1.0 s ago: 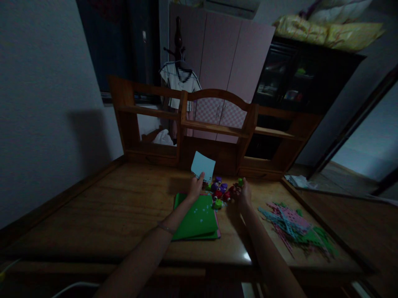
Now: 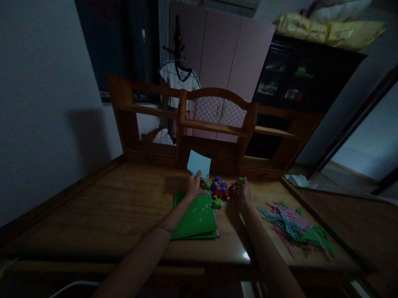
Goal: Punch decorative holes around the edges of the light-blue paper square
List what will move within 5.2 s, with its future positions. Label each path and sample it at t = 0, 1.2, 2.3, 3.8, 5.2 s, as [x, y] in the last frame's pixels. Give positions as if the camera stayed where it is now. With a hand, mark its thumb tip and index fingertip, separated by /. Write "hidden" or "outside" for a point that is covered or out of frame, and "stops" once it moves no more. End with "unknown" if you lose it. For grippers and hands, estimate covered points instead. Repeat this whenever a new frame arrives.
right hand: [246, 178]/[237, 183] [245, 178]/[238, 183] [245, 179]/[238, 183] [245, 178]/[239, 183] [235, 181]/[239, 179]

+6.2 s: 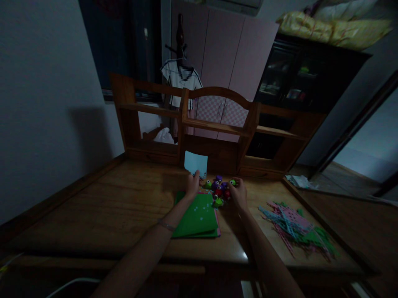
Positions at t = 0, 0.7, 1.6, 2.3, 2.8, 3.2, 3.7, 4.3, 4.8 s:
light-blue paper square: [196, 164] [197, 166] [197, 163] [194, 162] [199, 163] [202, 166] [204, 166] [211, 167] [211, 168]
purple craft punch: [225, 185] [225, 185] [224, 185] [217, 186] [222, 176] [220, 177] [218, 178] [218, 179] [215, 183]
left hand: [199, 170]/[201, 181] [198, 168]/[202, 177] [206, 173]/[205, 180] [202, 171]/[202, 180] [203, 171]/[203, 179] [207, 173]/[206, 179] [210, 175]/[209, 176] [213, 177]/[212, 174] [213, 177]/[214, 173]
right hand: [230, 183]/[232, 179] [228, 184]/[229, 180] [221, 184]/[221, 179] [213, 188]/[215, 184] [221, 178]/[222, 175] [221, 180]/[223, 177] [219, 181]/[220, 177] [219, 183]/[218, 178] [220, 182]/[217, 182]

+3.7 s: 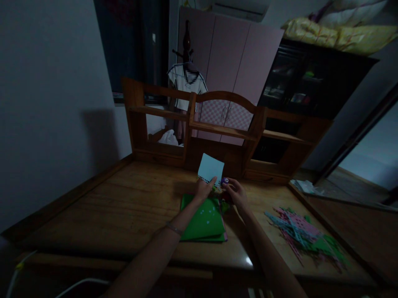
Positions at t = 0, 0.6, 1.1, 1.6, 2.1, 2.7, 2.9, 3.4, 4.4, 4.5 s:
light-blue paper square: [211, 169] [217, 170] [218, 172] [219, 173] [221, 174] stops
purple craft punch: [225, 181] [225, 183] [222, 187] [222, 189] stops
left hand: [216, 178]/[215, 179] [220, 180]/[218, 177] [220, 181]/[220, 177] [222, 182]/[222, 179] stops
right hand: [226, 185]/[226, 180] [225, 186]/[224, 182] [226, 186]/[223, 186] stops

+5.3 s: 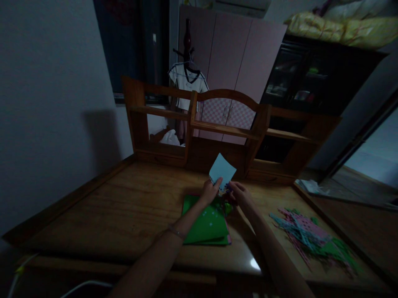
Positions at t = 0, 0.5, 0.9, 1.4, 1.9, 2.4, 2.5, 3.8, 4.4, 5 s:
purple craft punch: [229, 187] [229, 188] [227, 188] [227, 189] [227, 189] [227, 190] [227, 189] [233, 185] [238, 187] [233, 186]
right hand: [232, 184]/[229, 186] [232, 184]/[230, 189] [232, 185]/[228, 189] [231, 185]/[228, 189] [232, 184]/[229, 189] [232, 184]/[229, 191] [232, 185]/[229, 190] [239, 182]/[232, 185] [246, 181]/[234, 189] [235, 182]/[230, 182]

